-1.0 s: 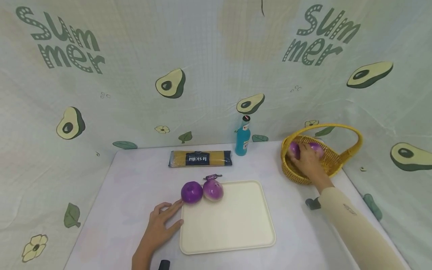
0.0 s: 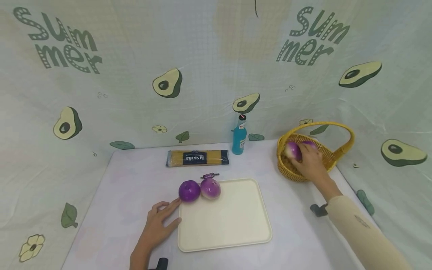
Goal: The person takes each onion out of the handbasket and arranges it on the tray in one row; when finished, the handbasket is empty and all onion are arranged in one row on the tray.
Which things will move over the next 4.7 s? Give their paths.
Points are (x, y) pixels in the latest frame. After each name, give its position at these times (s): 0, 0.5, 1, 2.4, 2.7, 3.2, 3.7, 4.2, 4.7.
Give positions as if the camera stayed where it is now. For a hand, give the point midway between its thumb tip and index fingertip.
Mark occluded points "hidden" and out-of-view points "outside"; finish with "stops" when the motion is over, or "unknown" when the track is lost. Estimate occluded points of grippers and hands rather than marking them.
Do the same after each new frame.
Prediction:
purple and white onion: (293, 151) (293, 153) (294, 155) (287, 160) (284, 161) (279, 163) (274, 165) (269, 167) (263, 169)
right hand: (299, 152) (299, 154) (300, 157) (292, 163) (289, 165) (284, 166) (279, 169) (274, 171) (267, 174)

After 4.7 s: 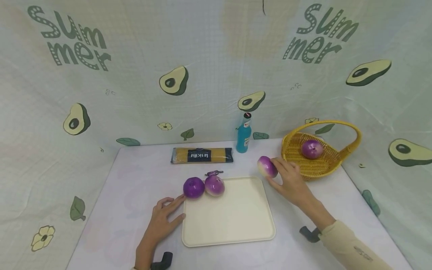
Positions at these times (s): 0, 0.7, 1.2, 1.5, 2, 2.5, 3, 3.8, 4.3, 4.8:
purple and white onion: (267, 167) (261, 170) (257, 171) (253, 173) (248, 175) (244, 178) (239, 181) (236, 183) stops
right hand: (272, 172) (265, 174) (261, 176) (258, 178) (251, 180) (246, 183) (242, 186) (238, 188) (237, 190) (235, 189)

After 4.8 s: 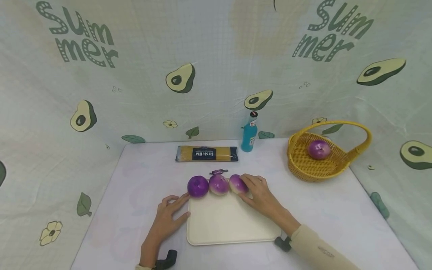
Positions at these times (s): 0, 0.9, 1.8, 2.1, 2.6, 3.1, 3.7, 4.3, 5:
right hand: (241, 189) (249, 182) (277, 169) (286, 165) (299, 161) (309, 156) (315, 154) (321, 152) (322, 150)

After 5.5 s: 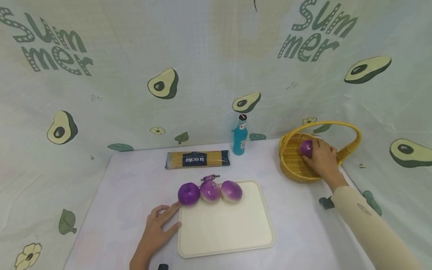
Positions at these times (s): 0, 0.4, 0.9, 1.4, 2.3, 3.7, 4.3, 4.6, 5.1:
purple and white onion: (308, 149) (309, 149) (308, 148) (308, 148) (308, 152) (305, 155) stops
right hand: (313, 149) (315, 149) (314, 149) (313, 149) (314, 152) (311, 156) stops

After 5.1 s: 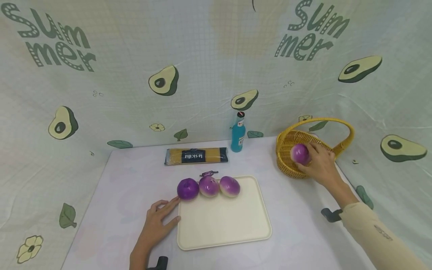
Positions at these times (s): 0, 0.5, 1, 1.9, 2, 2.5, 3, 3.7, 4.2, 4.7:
purple and white onion: (300, 154) (299, 154) (298, 155) (296, 156) (296, 156) (295, 157) (294, 158) (290, 158) (288, 160) (286, 161)

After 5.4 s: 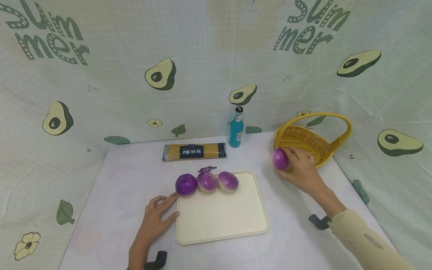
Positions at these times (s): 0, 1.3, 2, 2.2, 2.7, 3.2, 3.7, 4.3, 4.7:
purple and white onion: (280, 159) (273, 163) (272, 164) (270, 164) (267, 166) (263, 170) (259, 172) (254, 174) (252, 175)
right hand: (284, 162) (278, 165) (276, 167) (275, 167) (271, 170) (267, 173) (263, 175) (258, 177) (255, 178)

